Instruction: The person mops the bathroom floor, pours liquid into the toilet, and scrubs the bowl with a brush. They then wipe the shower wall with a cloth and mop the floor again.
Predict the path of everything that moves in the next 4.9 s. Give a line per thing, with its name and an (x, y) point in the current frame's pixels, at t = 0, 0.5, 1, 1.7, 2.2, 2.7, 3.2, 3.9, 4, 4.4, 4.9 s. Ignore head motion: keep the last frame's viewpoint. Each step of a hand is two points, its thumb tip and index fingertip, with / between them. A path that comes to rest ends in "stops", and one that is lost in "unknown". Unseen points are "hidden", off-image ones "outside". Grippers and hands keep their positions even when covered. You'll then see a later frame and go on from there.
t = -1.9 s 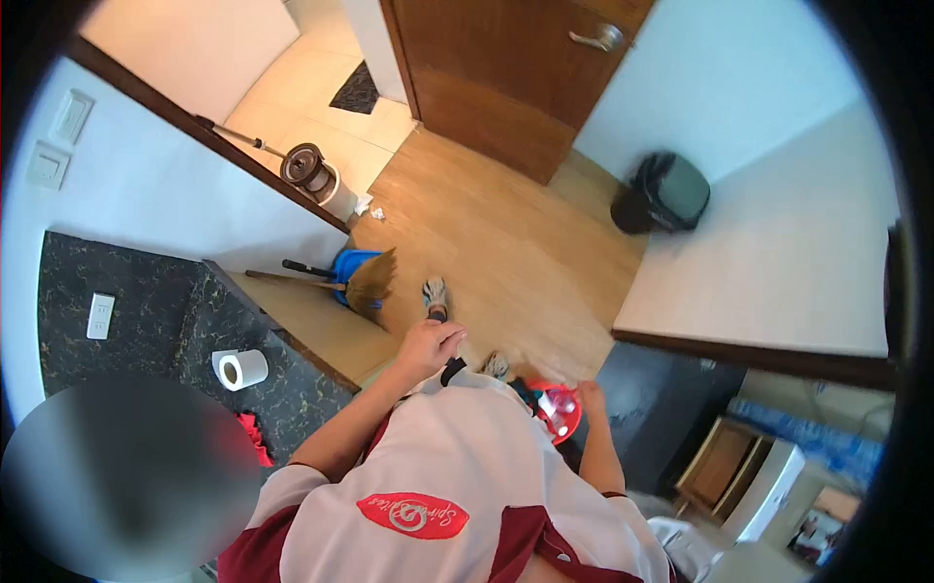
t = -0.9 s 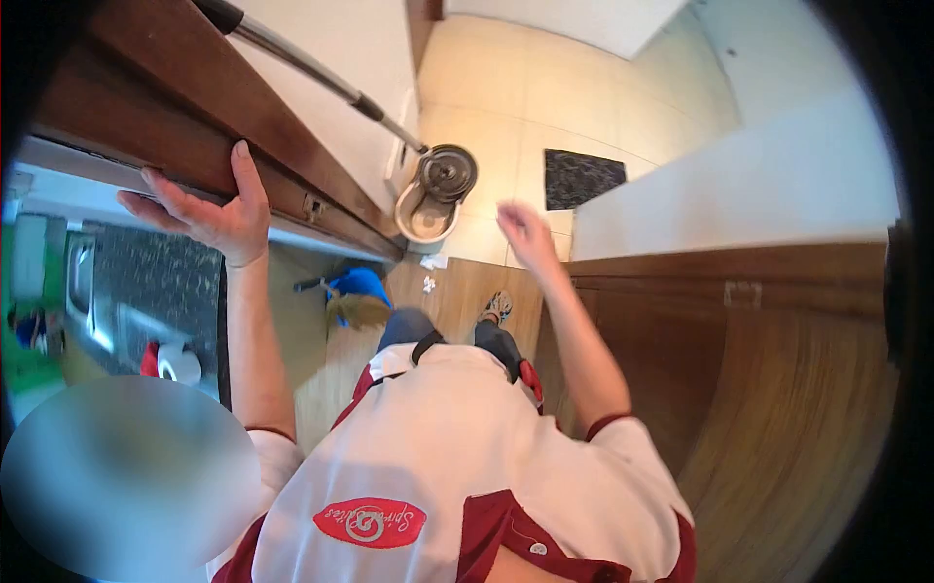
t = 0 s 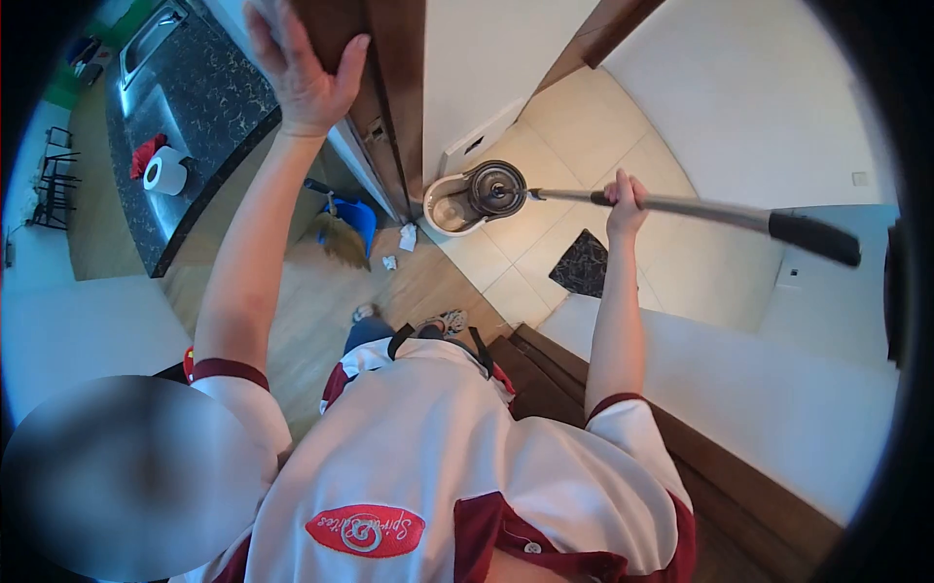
spin mop with metal handle: (613, 198) (538, 324) (378, 376) (185, 474) (105, 506) (92, 524) (120, 493) (143, 479) (145, 483) (128, 476) (171, 529)
gray spin mop bucket: (464, 203) (374, 332) (297, 464) (379, 307) stops
left hand: (364, 40)/(289, 3) (294, 306)/(286, 281) (292, 500)/(288, 496) (206, 507)/(203, 502) (193, 517)/(192, 516) (173, 505)/(172, 502) (127, 477)/(124, 476) (151, 465)/(151, 462) (153, 470)/(152, 468) (129, 463)/(131, 459) (182, 514)/(180, 512)
right hand: (619, 169)/(622, 197) (521, 310)/(519, 342) (324, 389)/(341, 418) (146, 483)/(160, 497) unknown

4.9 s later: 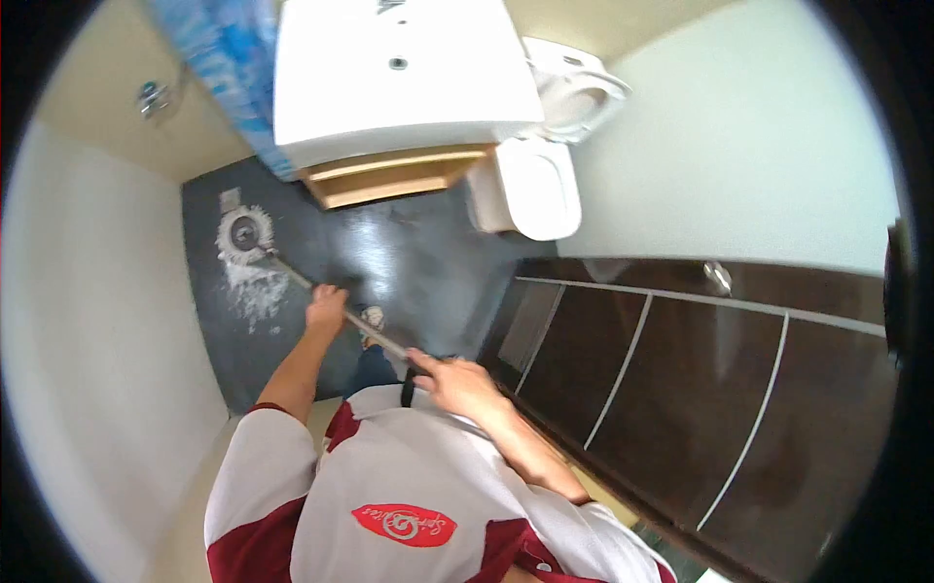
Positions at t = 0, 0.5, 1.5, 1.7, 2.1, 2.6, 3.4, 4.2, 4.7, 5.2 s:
spin mop with metal handle: (343, 312) (371, 300) (307, 224) (280, 235) (328, 262) (175, 163) (178, 180) stops
red plastic bucket: (496, 444) (496, 444) (496, 444) (496, 444) (496, 444) (496, 444) (496, 444) (496, 444) (496, 444) (471, 427)
left hand: (349, 313)/(351, 298) (371, 299)/(368, 291) (237, 219)/(239, 212) (199, 228)/(201, 221) (277, 268)/(283, 259) (103, 150)/(109, 163) (230, 261)/(233, 261) (411, 380)/(426, 353) (439, 369)/(444, 359) (440, 376)/(443, 368)
right hand: (421, 383)/(419, 353) (454, 319)/(441, 290) (186, 205)/(189, 175) (160, 228)/(164, 199) (243, 311)/(248, 278) (220, 253)/(255, 212) (279, 442)/(277, 439) (428, 420)/(424, 418) (484, 425)/(485, 424) (456, 417)/(455, 416)

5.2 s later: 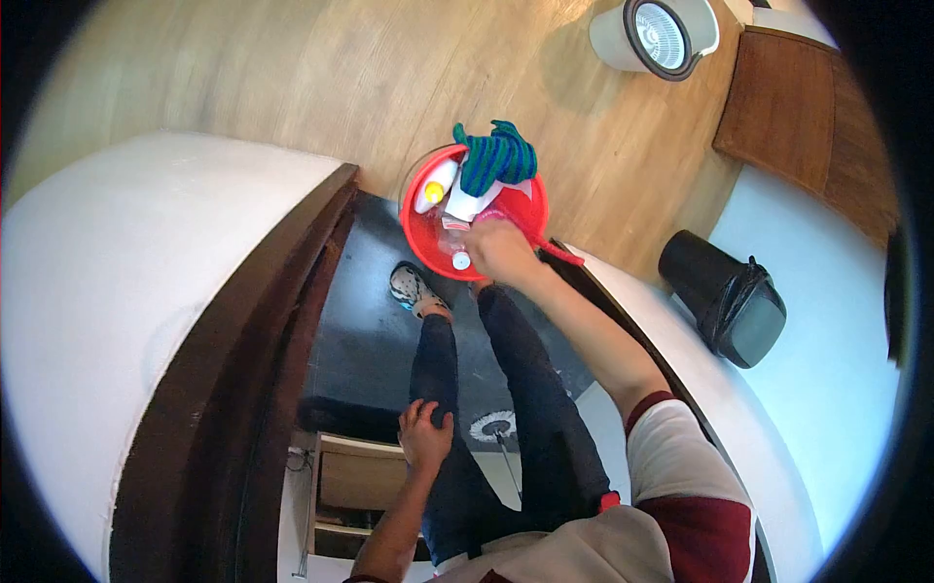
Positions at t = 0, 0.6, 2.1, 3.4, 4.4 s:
green and blue striped cloth: (495, 157) (495, 157) (495, 157) (507, 168) (478, 109)
large toilet paper roll: (470, 200) (472, 235) (570, 298) (458, 215) (458, 215)
Joy dish soap bottle: hidden hidden (462, 214) (522, 165) (447, 207)
left hand: (449, 418)/(434, 406) (445, 405)/(433, 392) (478, 229)/(458, 220) (520, 156)/(514, 148) (440, 217)/(433, 195)
right hand: (478, 253)/(476, 247) (487, 258)/(484, 241) (574, 310)/(601, 284) (490, 186)/(488, 187) (455, 280)/(451, 264)

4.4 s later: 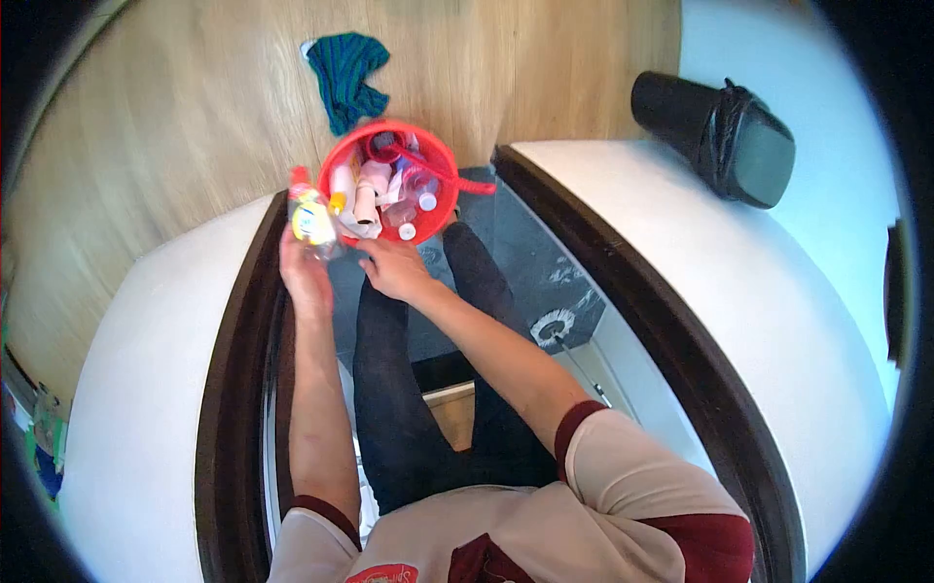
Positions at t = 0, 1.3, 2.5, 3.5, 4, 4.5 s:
Joy dish soap bottle: (312, 219) (723, 178) (718, 148) hidden hidden hidden
nearly empty toilet paper roll: (365, 208) (334, 271) (350, 245) (352, 215) stops
gray-green trash can swing lid: (762, 160) (788, 184) (765, 156) (722, 161) stops
left hand: (306, 234)/(302, 215) (361, 281)/(351, 280) (384, 270)/(364, 255) (356, 247)/(355, 234) (381, 339)/(372, 327) (402, 345)/(395, 338)
right hand: (363, 260)/(360, 245) (723, 184)/(721, 176) (719, 150)/(703, 136) (363, 227)/(371, 217) (428, 194)/(429, 172) (386, 243)/(388, 224)

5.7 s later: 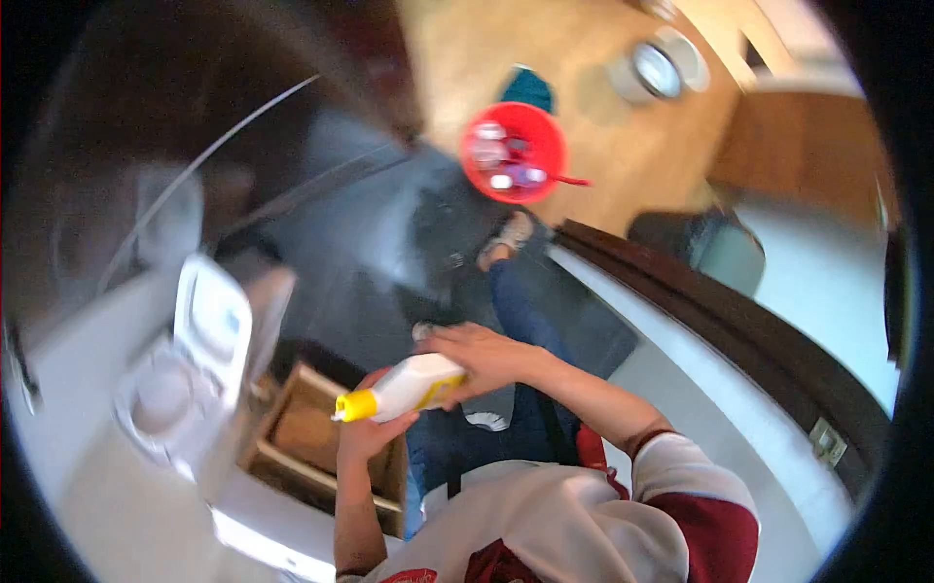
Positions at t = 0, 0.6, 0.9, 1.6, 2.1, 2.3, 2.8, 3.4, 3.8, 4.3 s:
white bottle with yellow cap: (409, 386) (240, 403) (237, 332) (220, 323) (207, 358) (365, 281) (542, 146) (512, 113) stops
red toilet brush: (562, 179) (562, 179) (562, 179) (562, 179) (562, 179) (562, 179) (554, 163) (542, 142) (545, 147) (566, 159)
left hand: (419, 412)/(396, 373) (208, 500)/(203, 497) (205, 498)/(201, 494) (205, 498)/(201, 495) (204, 495)/(207, 491) (201, 495)/(204, 490) (499, 315)/(492, 293) (490, 327)/(484, 320) (519, 275)/(514, 268) (242, 396)/(233, 383)
right hand: (447, 404)/(420, 343) (218, 407)/(229, 407) (214, 334)/(225, 330) (214, 341)/(207, 312) (217, 377)/(212, 345) (366, 304)/(383, 276) (550, 146)/(548, 158) (551, 143)/(554, 140) (560, 149)/(562, 155) (592, 176)/(596, 178)

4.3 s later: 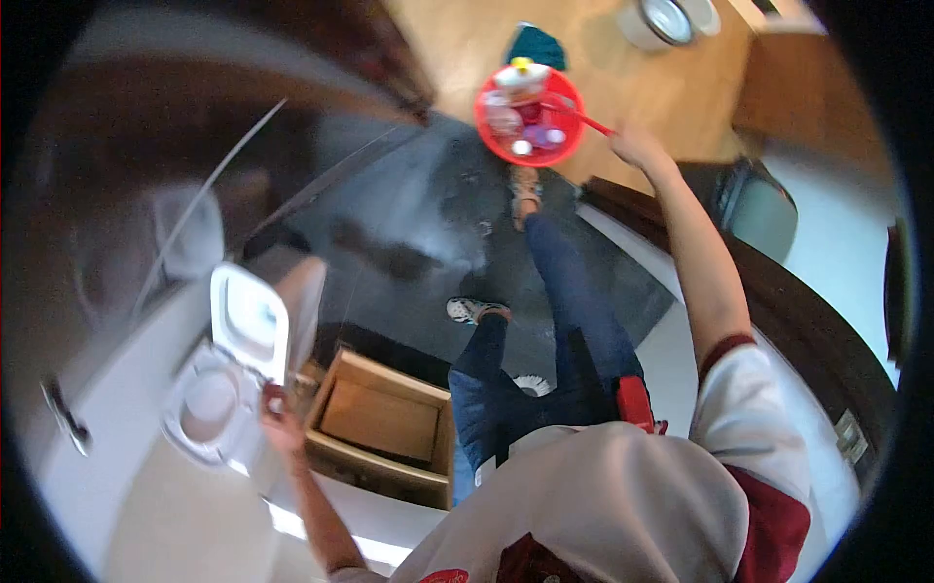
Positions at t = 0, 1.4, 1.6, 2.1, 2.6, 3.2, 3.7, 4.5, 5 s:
red toilet brush: (584, 120) (265, 335) (281, 345) (273, 337) (284, 346) (274, 348) (257, 337) (268, 309) (220, 341)
left hand: (284, 397)/(275, 385) (254, 497)/(252, 493) (254, 497)/(252, 493) (255, 497)/(252, 493) (256, 499)/(253, 497) (256, 498)/(253, 496) (257, 498)/(253, 497) (264, 497)/(262, 496) (265, 496)/(263, 497)
right hand: (613, 138)/(617, 139) (260, 344)/(267, 345) (275, 356)/(282, 355) (273, 350)/(276, 345) (284, 355)/(286, 356) (271, 357)/(275, 355) (262, 351)/(265, 350) (262, 313)/(262, 301) (206, 335)/(206, 328)

